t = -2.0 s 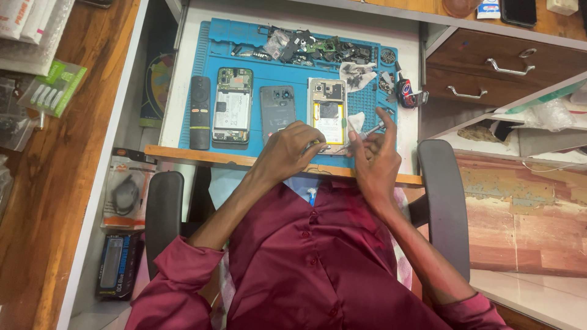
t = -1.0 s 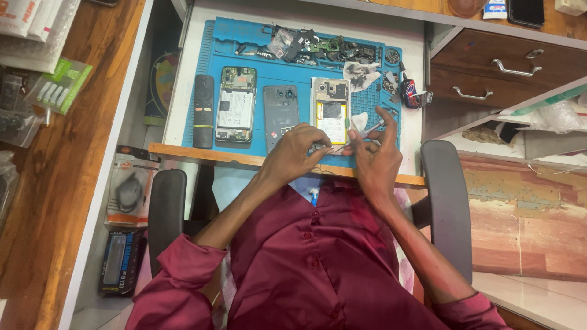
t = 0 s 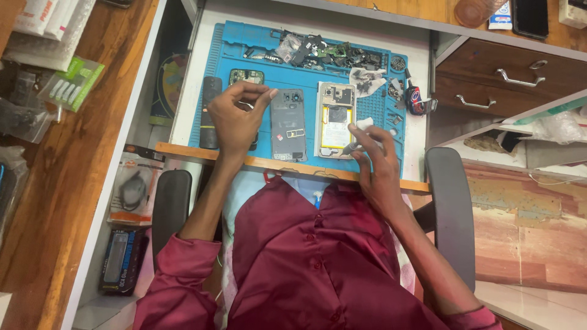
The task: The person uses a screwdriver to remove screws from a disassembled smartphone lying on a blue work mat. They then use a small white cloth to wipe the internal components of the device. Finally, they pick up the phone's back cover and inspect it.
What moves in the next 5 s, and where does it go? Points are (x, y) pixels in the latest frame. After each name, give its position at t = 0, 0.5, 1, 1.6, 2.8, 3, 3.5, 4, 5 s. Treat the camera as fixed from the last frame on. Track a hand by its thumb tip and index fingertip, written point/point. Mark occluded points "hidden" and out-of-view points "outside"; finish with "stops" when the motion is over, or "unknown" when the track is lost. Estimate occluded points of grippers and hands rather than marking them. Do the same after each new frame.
grey precision screwdriver: (354, 147) (354, 146) (353, 146) (337, 123) (289, 113) (288, 114) (288, 119) (306, 113) (350, 116)
left hand: (272, 90)/(266, 87) (274, 88)/(269, 94) (272, 90)/(268, 97) (267, 88)/(262, 95) (273, 105)/(265, 97) (273, 122)/(272, 106) (273, 123)/(271, 105) (272, 120)/(271, 109) (314, 139)/(318, 119)
right hand: (359, 150)/(354, 126) (354, 154)/(352, 131) (351, 151)/(349, 127) (339, 123)/(355, 85) (289, 118)/(298, 82) (289, 121)/(297, 84) (289, 124)/(294, 87) (306, 118)/(312, 81) (353, 120)/(369, 90)

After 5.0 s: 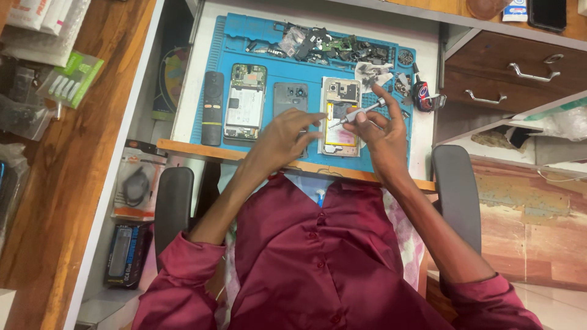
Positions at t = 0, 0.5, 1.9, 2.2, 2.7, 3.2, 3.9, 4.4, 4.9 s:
grey precision screwdriver: (356, 114) (351, 119) (355, 119) (356, 118) (354, 121) (352, 130) (351, 128) (350, 129) (338, 136)
left hand: (319, 137)/(323, 116) (327, 139)/(323, 133) (324, 138)/(322, 134) (322, 137)/(321, 133) (321, 138)/(321, 135) (311, 126)/(308, 124) (295, 109)/(290, 104) (294, 114)/(290, 110) (293, 114)/(289, 110)
right hand: (358, 117)/(375, 87) (351, 123)/(369, 92) (355, 124)/(376, 90) (356, 122)/(380, 90) (354, 126)/(377, 91) (349, 132)/(368, 102) (347, 133)/(366, 101) (346, 132)/(366, 99) (341, 145)/(338, 113)

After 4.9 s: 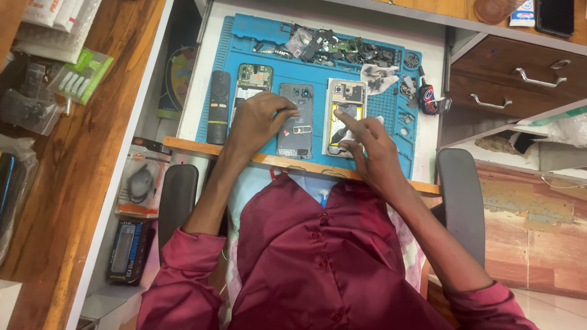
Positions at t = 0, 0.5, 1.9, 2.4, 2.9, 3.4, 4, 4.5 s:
grey precision screwdriver: (341, 136) (339, 138) (337, 131) (355, 121) (356, 122) (356, 122) (348, 134) (346, 134)
left hand: (296, 113)/(292, 109) (298, 115)/(293, 110) (306, 125)/(302, 121) (322, 139)/(320, 135) (325, 141)/(324, 137) (310, 124)/(314, 119) (306, 114)/(299, 113) (312, 123)/(300, 123)
right hand: (344, 144)/(341, 112) (349, 139)/(334, 115) (333, 140)/(333, 110) (352, 126)/(380, 90) (351, 128)/(379, 93) (353, 128)/(381, 90) (344, 138)/(358, 101) (342, 138)/(355, 101)

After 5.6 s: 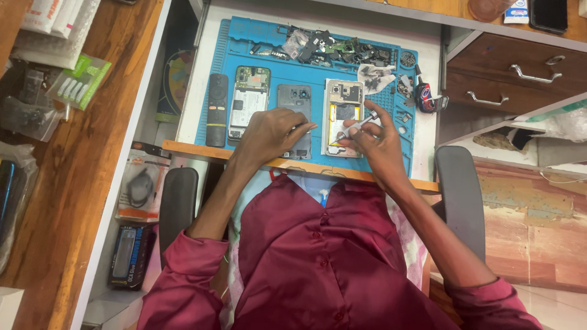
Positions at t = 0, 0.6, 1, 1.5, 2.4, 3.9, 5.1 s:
grey precision screwdriver: (353, 129) (352, 130) (352, 131) (351, 131) (350, 132) (337, 142) (338, 145)
left hand: (312, 127)/(301, 128) (313, 128)/(300, 129) (314, 128)/(300, 129) (314, 131)/(301, 131) (324, 156)/(323, 150) (308, 143)/(312, 141) (314, 146)/(303, 144)
right hand: (352, 130)/(366, 101) (351, 135)/(366, 100) (347, 136)/(364, 99) (347, 135)/(365, 99) (346, 136)/(363, 98) (351, 143)/(328, 125) (337, 150)/(325, 126)

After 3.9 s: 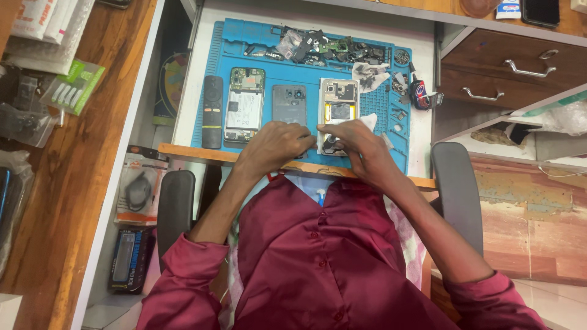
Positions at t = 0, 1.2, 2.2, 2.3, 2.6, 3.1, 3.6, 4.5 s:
grey precision screwdriver: (332, 143) (333, 145) (345, 134) (347, 133) (347, 133) (345, 134) (354, 131) (352, 132)
left hand: (303, 144)/(307, 142) (310, 147)/(298, 145) (322, 151)/(312, 149) (321, 150)/(312, 147) (322, 150)/(314, 147) (322, 150)/(311, 148) (319, 153)/(318, 134) (300, 129)/(291, 127)
right hand: (346, 143)/(322, 126) (332, 151)/(320, 126) (339, 141)/(363, 105) (341, 141)/(366, 105) (340, 141)/(364, 105) (341, 140)/(365, 106) (350, 141)/(363, 99) (346, 143)/(354, 103)

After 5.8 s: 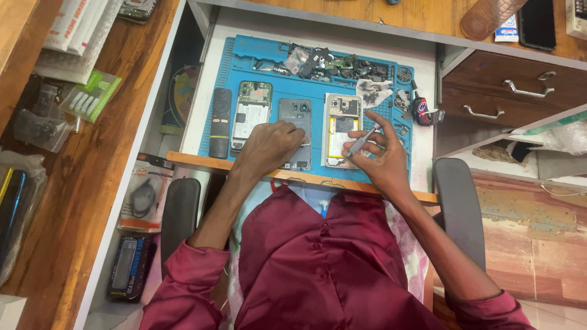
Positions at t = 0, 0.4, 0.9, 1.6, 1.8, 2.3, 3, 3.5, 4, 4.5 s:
grey precision screwdriver: (360, 143) (359, 144) (348, 150) (346, 154) (343, 153) (346, 152) (344, 148) (351, 144) (341, 144) (316, 144)
left hand: (305, 141)/(295, 141) (306, 141)/(295, 141) (306, 141)/(294, 142) (294, 132)/(289, 121) (291, 134)/(283, 107) (301, 136)/(284, 98) (301, 123)/(287, 78) (287, 117)/(288, 107) (295, 116)/(301, 105) (298, 109)/(296, 113)
right hand: (351, 154)/(367, 112) (353, 156)/(365, 110) (347, 164)/(339, 132) (351, 168)/(340, 139) (354, 160)/(334, 134) (347, 162)/(336, 134) (342, 158)/(337, 124) (343, 154)/(347, 118) (334, 159)/(317, 132) (331, 166)/(298, 142)

